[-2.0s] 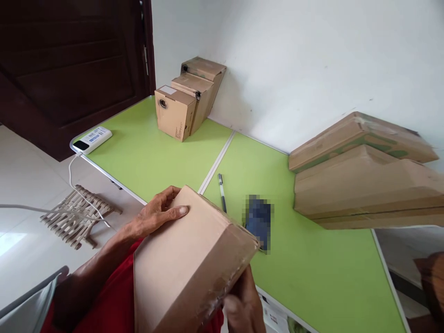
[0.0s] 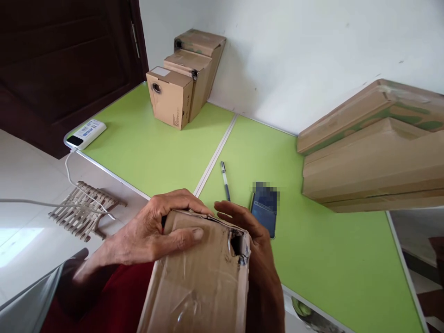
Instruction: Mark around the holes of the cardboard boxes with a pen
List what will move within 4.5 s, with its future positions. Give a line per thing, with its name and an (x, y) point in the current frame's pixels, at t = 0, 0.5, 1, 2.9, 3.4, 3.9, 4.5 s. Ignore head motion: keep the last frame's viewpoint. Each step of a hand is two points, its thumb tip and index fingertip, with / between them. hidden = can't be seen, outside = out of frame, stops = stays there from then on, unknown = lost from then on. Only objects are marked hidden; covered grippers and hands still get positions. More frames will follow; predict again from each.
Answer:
cardboard box with torn corner hole: (198, 276) (199, 284) (188, 286) (191, 291) (189, 292) (190, 280) (188, 287)
black and white pen: (225, 181) (225, 181) (225, 181) hidden (333, 283) (226, 182) (225, 191)
left hand: (207, 233)/(214, 220) (211, 244)/(219, 226) (214, 249)/(200, 238) (208, 259)/(211, 235) (207, 256)/(211, 234) stops
right hand: (228, 225)/(220, 206) (238, 256)/(231, 228) (224, 267)/(219, 226) unknown

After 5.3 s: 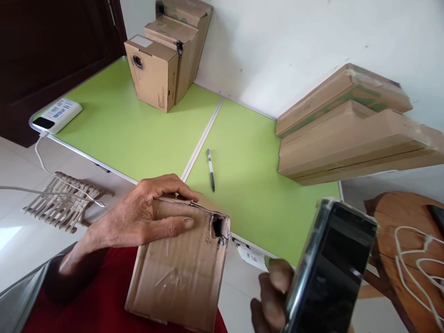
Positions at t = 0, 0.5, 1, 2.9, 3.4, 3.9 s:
cardboard box with torn corner hole: (180, 264) (171, 265) (181, 269) (179, 263) (192, 214) hidden
black smartphone: (332, 273) hidden hidden (239, 194) stops
left hand: (196, 222)/(200, 206) (195, 221)/(200, 205) (196, 221)/(199, 205) (182, 220)/(191, 184) (179, 273)/(139, 173) unknown

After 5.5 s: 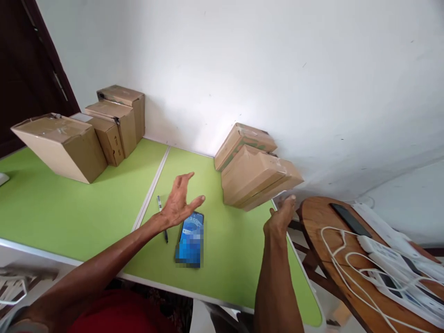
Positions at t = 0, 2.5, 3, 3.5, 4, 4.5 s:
narrow cardboard box with round hole: (265, 182) hidden (150, 256) (130, 242) (151, 244) (124, 296)

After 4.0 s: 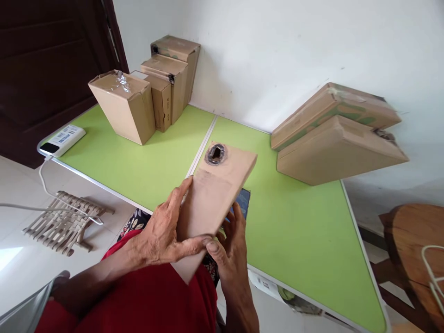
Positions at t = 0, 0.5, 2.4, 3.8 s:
narrow cardboard box with round hole: (212, 205) (207, 242) (194, 253) (173, 236)
left hand: (210, 239)/(193, 177) (185, 217)/(191, 173) (174, 231)/(191, 180) (172, 190)/(179, 178)

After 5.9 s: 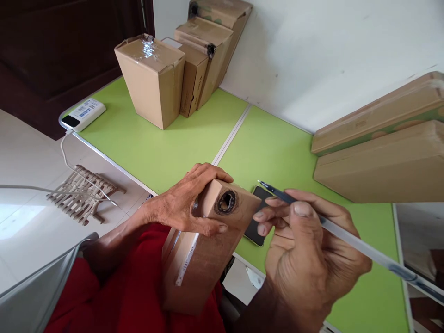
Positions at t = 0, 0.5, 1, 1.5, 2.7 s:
narrow cardboard box with round hole: (205, 250) (202, 242) (201, 241) (198, 239) (179, 217)
black and white pen: (347, 239) (270, 187) (237, 176) (226, 168) (226, 168)
left hand: (227, 235)/(232, 186) (221, 222)/(224, 179) (219, 217)/(220, 177) (214, 206)/(212, 172) (140, 181)/(169, 190)
right hand: (292, 198)/(291, 196) (237, 187)/(235, 199) (226, 194)/(230, 203) (225, 229)/(244, 203) (243, 217)/(264, 229)

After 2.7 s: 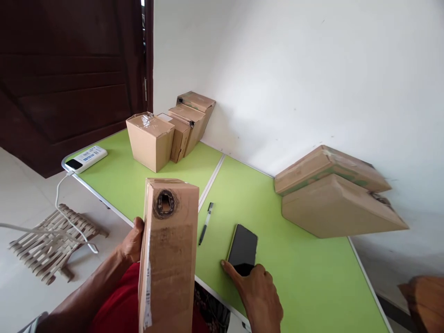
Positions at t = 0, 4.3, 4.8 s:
narrow cardboard box with round hole: (169, 257) (133, 151) (124, 140)
black smartphone: (242, 252) hidden (249, 257)
left hand: (135, 219)/(160, 228) (122, 162)/(118, 152) (134, 173)/(102, 158)
right hand: (229, 258)/(250, 272) (135, 182)/(141, 169) (196, 184)/(198, 177)

